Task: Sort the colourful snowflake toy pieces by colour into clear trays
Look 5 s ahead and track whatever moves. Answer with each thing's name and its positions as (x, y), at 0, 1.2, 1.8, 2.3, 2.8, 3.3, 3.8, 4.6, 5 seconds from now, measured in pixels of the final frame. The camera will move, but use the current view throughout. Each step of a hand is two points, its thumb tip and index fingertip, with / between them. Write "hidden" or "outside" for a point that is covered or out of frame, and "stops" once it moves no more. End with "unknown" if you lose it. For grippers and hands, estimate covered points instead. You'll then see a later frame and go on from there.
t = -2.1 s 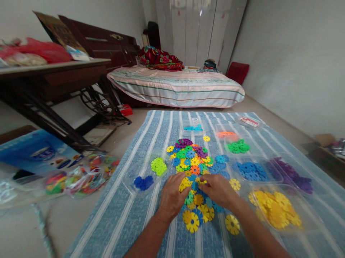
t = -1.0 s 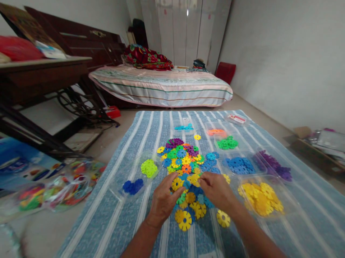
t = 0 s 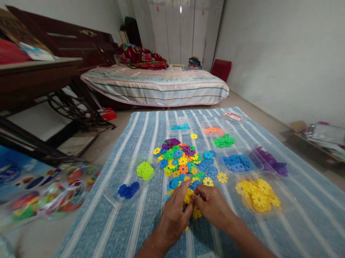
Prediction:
yellow snowflake piece: (189, 196) (234, 186) hidden hidden hidden hidden hidden hidden hidden
left hand: (188, 201)/(191, 182) (179, 191)/(180, 184) (182, 191)/(181, 183) (179, 191)/(181, 183) (177, 189)/(180, 182) stops
right hand: (194, 196)/(194, 202) (241, 188)/(249, 205) (258, 195)/(256, 198) (250, 204)/(253, 215) (228, 209)/(229, 214) (210, 187)/(209, 180) (209, 189)/(209, 186) (257, 188)/(257, 185) (222, 222)/(221, 210)

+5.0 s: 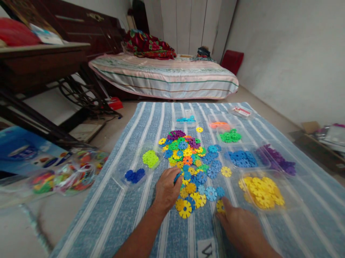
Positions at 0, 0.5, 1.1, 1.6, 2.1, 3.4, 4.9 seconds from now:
large yellow snowflake piece: (220, 206) (218, 209) (214, 208) (222, 202) hidden hidden hidden
right hand: (222, 212)/(221, 201) (222, 213)/(219, 203) (219, 215)/(212, 204) (225, 207)/(219, 195) (223, 201)/(219, 193) (222, 191)/(225, 200) (199, 122)/(201, 125)

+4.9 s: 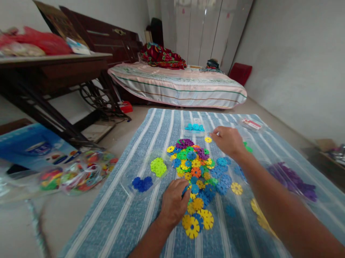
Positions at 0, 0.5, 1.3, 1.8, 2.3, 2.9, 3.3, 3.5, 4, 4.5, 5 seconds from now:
small teal snowflake piece: (230, 210) (230, 207) (216, 186) hidden hidden hidden hidden hidden hidden hidden hidden
large yellow snowflake piece: (192, 227) (192, 227) (192, 227) (192, 227) (192, 226) (201, 225) (291, 214) hidden hidden hidden hidden
large blue snowflake piece: (198, 221) (198, 221) (198, 221) (198, 221) (198, 221) (198, 221) (198, 221) (198, 221) (197, 223) (270, 176) hidden
right hand: (212, 133)/(213, 135) (235, 215)/(230, 204) (221, 191)/(222, 198) (201, 135)/(201, 137) (197, 234)/(194, 222) (204, 221)/(204, 228) (281, 209)/(284, 213) (234, 221)/(230, 219) (202, 229)/(197, 222) (265, 179)/(267, 174) (204, 225)/(204, 210)

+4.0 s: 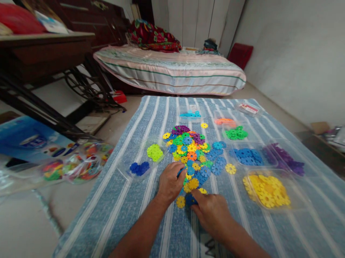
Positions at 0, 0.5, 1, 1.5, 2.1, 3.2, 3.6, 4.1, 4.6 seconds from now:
large blue snowflake piece: (191, 200) (260, 155) hidden hidden hidden hidden hidden hidden hidden
large yellow snowflake piece: (202, 191) (202, 191) (198, 194) (202, 196) (248, 188) hidden hidden hidden hidden
left hand: (185, 169)/(186, 168) (185, 169)/(186, 167) (185, 170)/(186, 167) (185, 170)/(186, 168) (185, 170)/(187, 169) (185, 170)/(187, 168) (185, 170)/(186, 169) (185, 170)/(186, 168) (190, 183)/(189, 167)
right hand: (196, 204)/(192, 199) (255, 158)/(258, 154) (198, 201)/(199, 189) (204, 198)/(202, 188) (244, 190)/(244, 182) (209, 176)/(208, 172) (230, 165)/(229, 165) (211, 180)/(207, 173) (200, 185)/(196, 175)

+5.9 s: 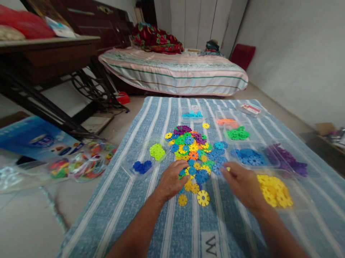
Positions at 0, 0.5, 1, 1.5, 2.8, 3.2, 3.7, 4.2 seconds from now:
dark yellow snowflake piece: (195, 188) (187, 183) (188, 188) (228, 177) hidden hidden hidden hidden
small yellow snowflake piece: (183, 200) (183, 200) (183, 200) (183, 200) (183, 200) (183, 200) (180, 200) (250, 187)
left hand: (187, 176)/(190, 167) (186, 174)/(190, 167) (186, 173)/(190, 168) (186, 173)/(190, 168) (186, 171)/(190, 168) (185, 170)/(189, 168) (185, 168)/(189, 166) (186, 167)/(189, 167)
right hand: (224, 168)/(223, 167) (189, 184)/(190, 182) (190, 189)/(190, 184) (229, 180)/(232, 187) (221, 186)/(219, 186) (242, 193)/(242, 190) (183, 204)/(186, 201) (243, 187)/(246, 191)

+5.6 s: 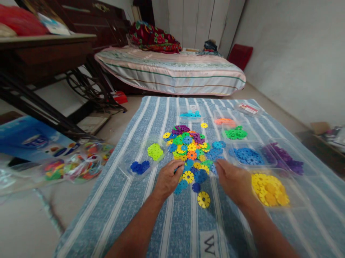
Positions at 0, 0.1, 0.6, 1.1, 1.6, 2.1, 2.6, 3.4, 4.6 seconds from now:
teal snowflake piece: (183, 185) (183, 185) (183, 185) (182, 186) (190, 183) hidden hidden hidden hidden
teal snowflake piece: (178, 189) (178, 189) (178, 189) (178, 189) (178, 189) (178, 189) (177, 190) (176, 189) (195, 114)
right hand: (217, 165)/(217, 167) (228, 160)/(228, 160) (200, 184)/(201, 190) (187, 190)/(185, 186) (195, 184)/(194, 187) (197, 110)/(199, 111) (179, 193)/(179, 193) (178, 194)/(176, 187) (193, 118)/(196, 120)

